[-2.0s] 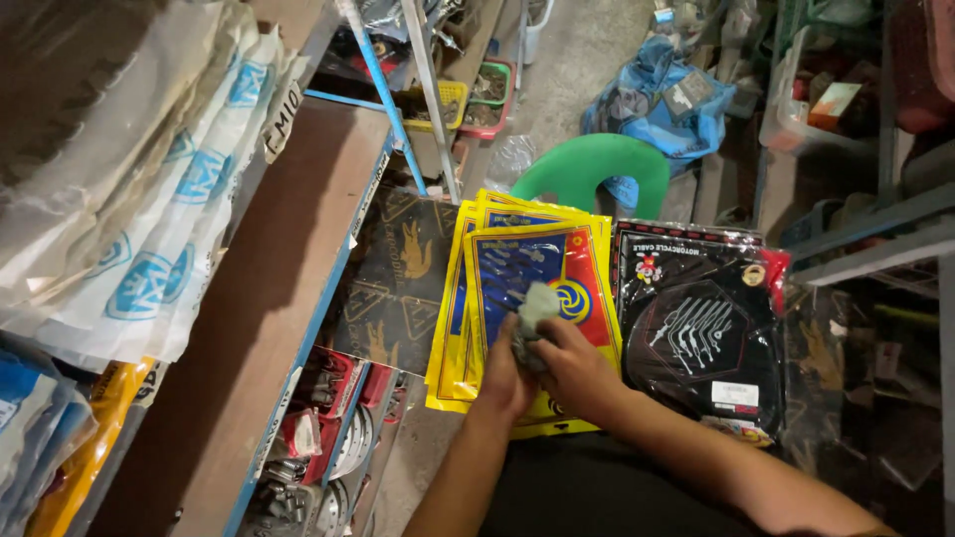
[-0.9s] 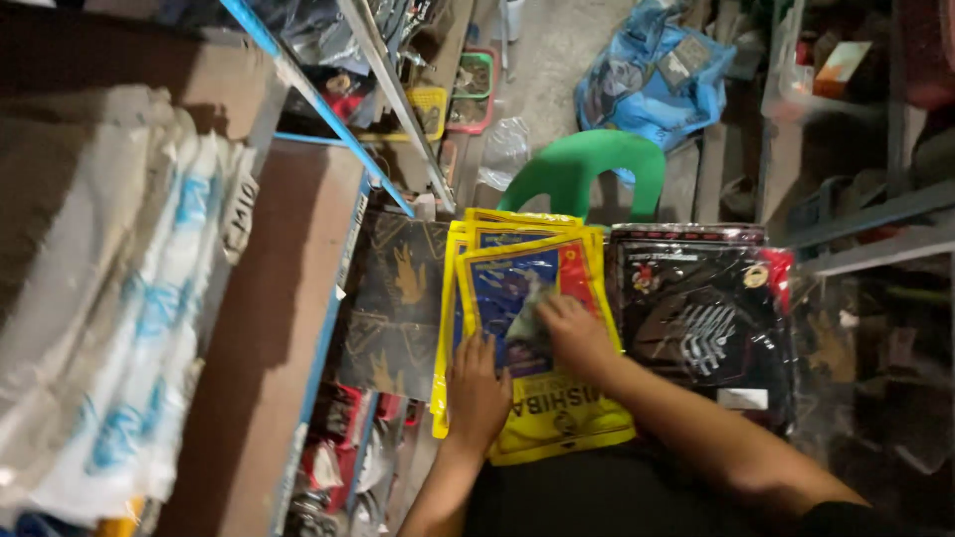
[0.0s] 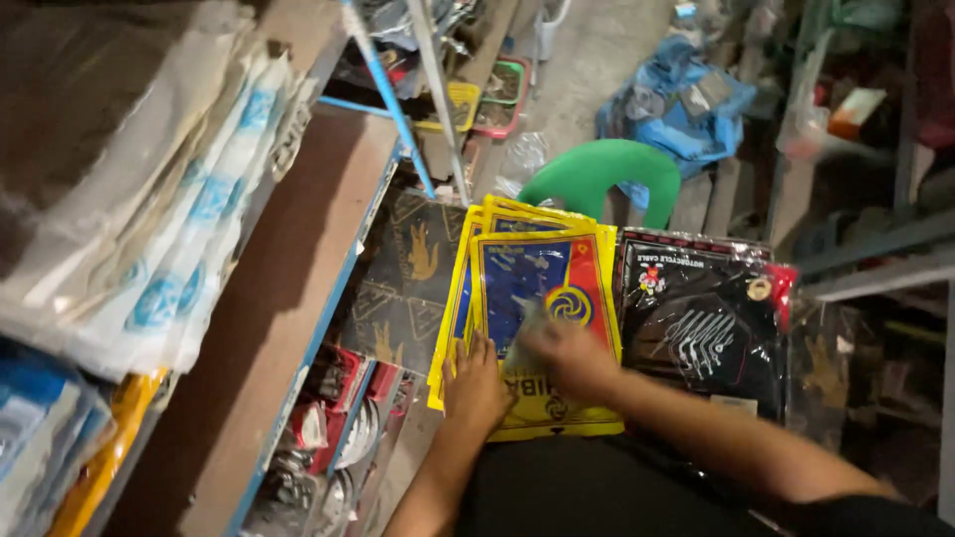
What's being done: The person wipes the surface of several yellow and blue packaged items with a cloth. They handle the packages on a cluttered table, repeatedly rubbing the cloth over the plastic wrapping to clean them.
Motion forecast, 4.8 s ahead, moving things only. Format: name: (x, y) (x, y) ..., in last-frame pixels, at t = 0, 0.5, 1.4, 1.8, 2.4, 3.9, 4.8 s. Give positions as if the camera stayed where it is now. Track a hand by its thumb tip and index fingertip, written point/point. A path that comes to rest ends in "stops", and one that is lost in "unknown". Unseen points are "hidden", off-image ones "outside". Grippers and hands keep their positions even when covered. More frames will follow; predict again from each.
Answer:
grey-green cloth: (527, 340) (555, 239) (531, 303) (573, 317) (565, 349) (547, 296) (522, 348)
left hand: (502, 391)/(488, 342) (517, 405)/(490, 346) (509, 399)/(488, 344) (513, 406)/(489, 346) (511, 364)/(507, 340) (525, 398)/(504, 340) (514, 377)/(501, 346)
right hand: (539, 341)/(524, 332) (558, 263)/(546, 238) (546, 319)/(522, 306) (577, 347)/(564, 320) (576, 370)/(558, 355) (552, 319)/(548, 286) (535, 388)/(524, 357)

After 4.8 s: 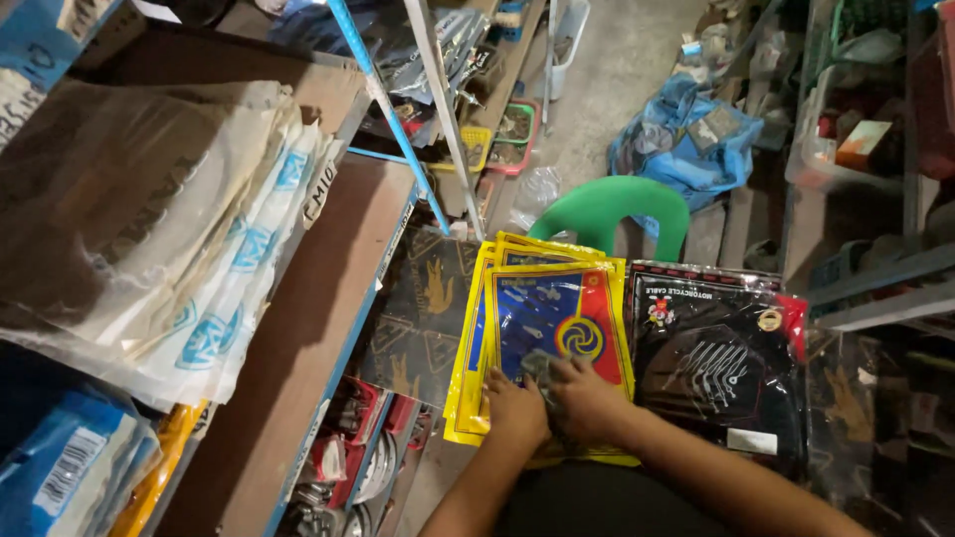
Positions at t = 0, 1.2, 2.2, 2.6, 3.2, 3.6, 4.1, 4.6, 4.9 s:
grey-green cloth: (542, 376) (575, 362) (583, 397) (546, 374) (530, 338) (586, 310) (521, 353) (570, 316) (530, 356)
right hand: (556, 415)/(544, 386) (598, 365)/(576, 359) (610, 398)/(587, 386) (573, 398)/(555, 383) (551, 355)/(541, 333) (602, 328)/(595, 306) (538, 381)/(530, 357) (573, 345)/(576, 313) (548, 399)/(538, 372)

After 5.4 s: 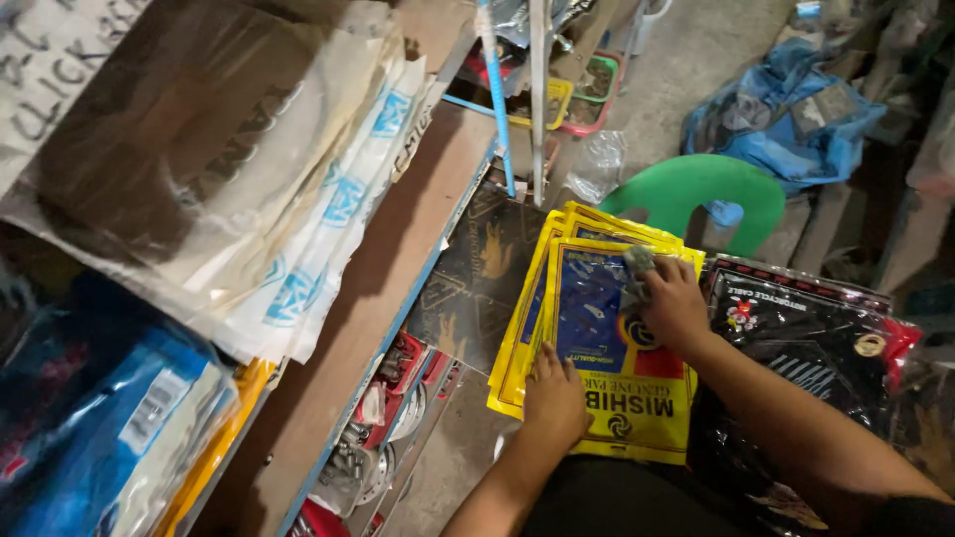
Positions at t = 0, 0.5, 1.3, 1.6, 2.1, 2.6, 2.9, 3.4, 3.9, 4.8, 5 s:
grey-green cloth: (639, 277) (571, 307) (641, 341) (614, 271) (585, 280) (572, 384) (619, 413) (571, 411) (717, 360) (763, 417) (763, 417)
yellow and blue Mishiba package: (618, 348) (610, 349) (602, 350) (612, 345) (612, 346) (616, 341) (615, 340) (614, 338) (605, 337) (609, 287) (568, 307)
left hand: (589, 411)/(562, 357) (574, 399)/(555, 365) (579, 402)/(554, 361) (581, 399)/(557, 360) (593, 406)/(557, 361) (570, 339)/(556, 359) (556, 344)/(533, 323) (555, 343)/(532, 335) (558, 354)/(526, 341) (528, 327)/(522, 311) (499, 354)/(494, 334)
right hand: (649, 301)/(643, 272) (581, 332)/(576, 308) (660, 369)/(648, 339) (624, 289)/(626, 267) (596, 293)/(588, 266) (577, 393)/(569, 379) (625, 440)/(625, 428) (578, 432)/(574, 407) (732, 399)/(732, 365) (686, 366)/(685, 323) (661, 353)/(656, 303)

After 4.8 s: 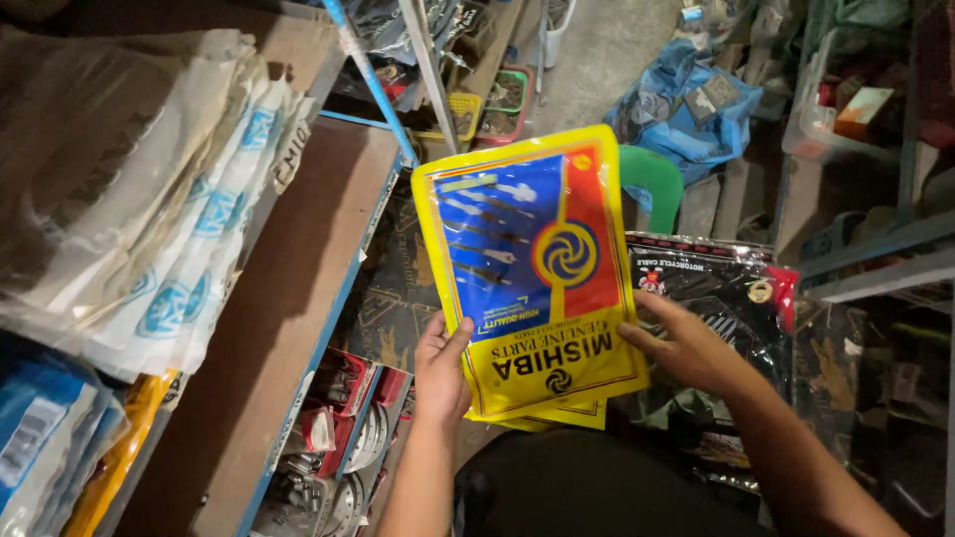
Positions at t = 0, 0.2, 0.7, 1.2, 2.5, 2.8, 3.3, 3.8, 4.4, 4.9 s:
grey-green cloth: (683, 391) (683, 391) (683, 391) (683, 391) (683, 391) (683, 391) (683, 391) (738, 360) (536, 306) (490, 327)
yellow and blue Mishiba package: (531, 273) (496, 297) (333, 415) (278, 467) (251, 447) (242, 414) stops
yellow and blue Mishiba package: (575, 415) (575, 415) (575, 415) (575, 415) (575, 415) (575, 415) (575, 415) (547, 310) (540, 309) (524, 314)
left hand: (466, 323)/(461, 309) (440, 352)/(435, 334) (323, 499)/(308, 469) outside/(337, 533) (267, 528)/(275, 521) (285, 519)/(301, 517) (496, 349)/(487, 341) (506, 322)/(466, 301) (495, 320)/(471, 307) (477, 341)/(466, 316)
right hand: (613, 341)/(611, 302) (592, 332)/(583, 287) (456, 366)/(433, 345) (413, 398)/(402, 387) (348, 363)/(349, 340) (396, 351)/(395, 341) (591, 343)/(589, 332) (665, 384)/(721, 334) (593, 326)/(587, 276) (533, 384)/(510, 358)

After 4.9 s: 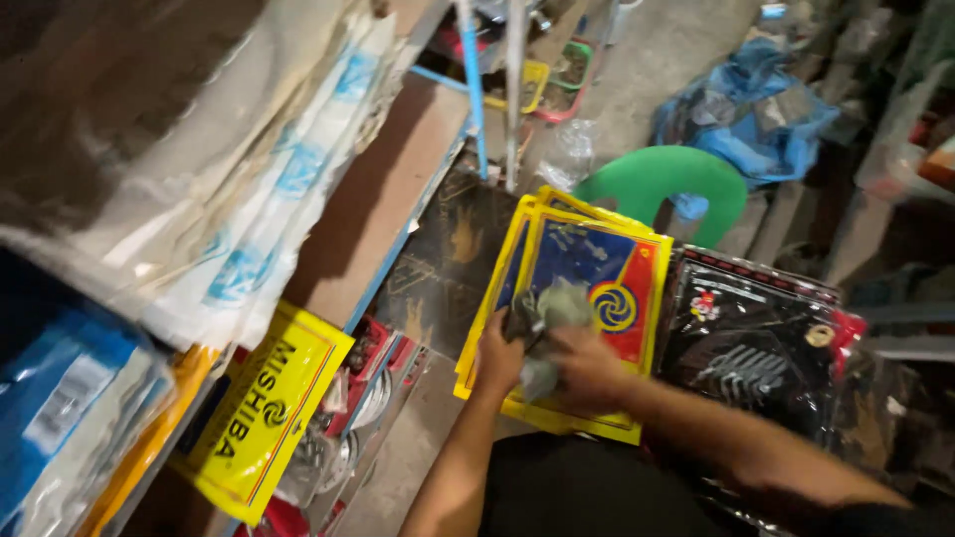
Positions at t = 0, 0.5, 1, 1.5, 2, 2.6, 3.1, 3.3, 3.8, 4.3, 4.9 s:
grey-green cloth: (545, 331) (533, 268) (563, 304) (620, 245) (596, 232) (585, 292) (557, 332) (623, 265) (598, 282) (531, 361) (519, 261)
right hand: (565, 388)/(546, 359) (533, 313)/(535, 280) (558, 329)/(555, 288) (603, 274)/(618, 259) (584, 263)/(593, 236) (579, 324)/(571, 286) (551, 358)/(535, 318) (599, 302)/(609, 269) (574, 315)/(571, 285) (538, 390)/(523, 362) (511, 291)/(503, 270)

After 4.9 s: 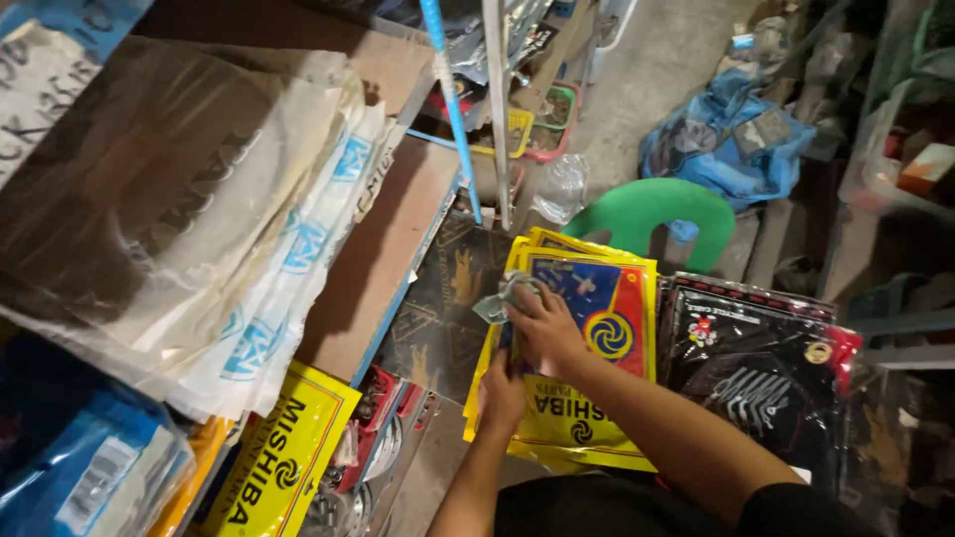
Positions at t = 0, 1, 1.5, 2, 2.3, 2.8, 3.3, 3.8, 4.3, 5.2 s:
grey-green cloth: (510, 300) (602, 337) (625, 317) (627, 294) (536, 345) (506, 355) (562, 340) (572, 318) (597, 315) (536, 398)
yellow and blue Mishiba package: (579, 358) (550, 306) (553, 297) (570, 348) (586, 374) (585, 377) (585, 384) (576, 388) (571, 371) (562, 338)
left hand: (518, 365)/(511, 351) (527, 357)/(525, 347) (531, 359)/(514, 336) (515, 381)/(506, 345) (521, 410)/(524, 392) (526, 417)/(516, 382) (524, 418)/(509, 381) (514, 417)/(497, 387) (511, 401)/(500, 377) (500, 373)/(499, 365)
right hand: (511, 325)/(501, 306) (599, 375)/(590, 344) (617, 357)/(617, 321) (620, 336)/(618, 301) (528, 389)/(511, 361) (521, 341)/(520, 336) (564, 337)/(555, 310) (576, 327)/(575, 302) (587, 344)/(596, 309) (555, 421)/(532, 387)

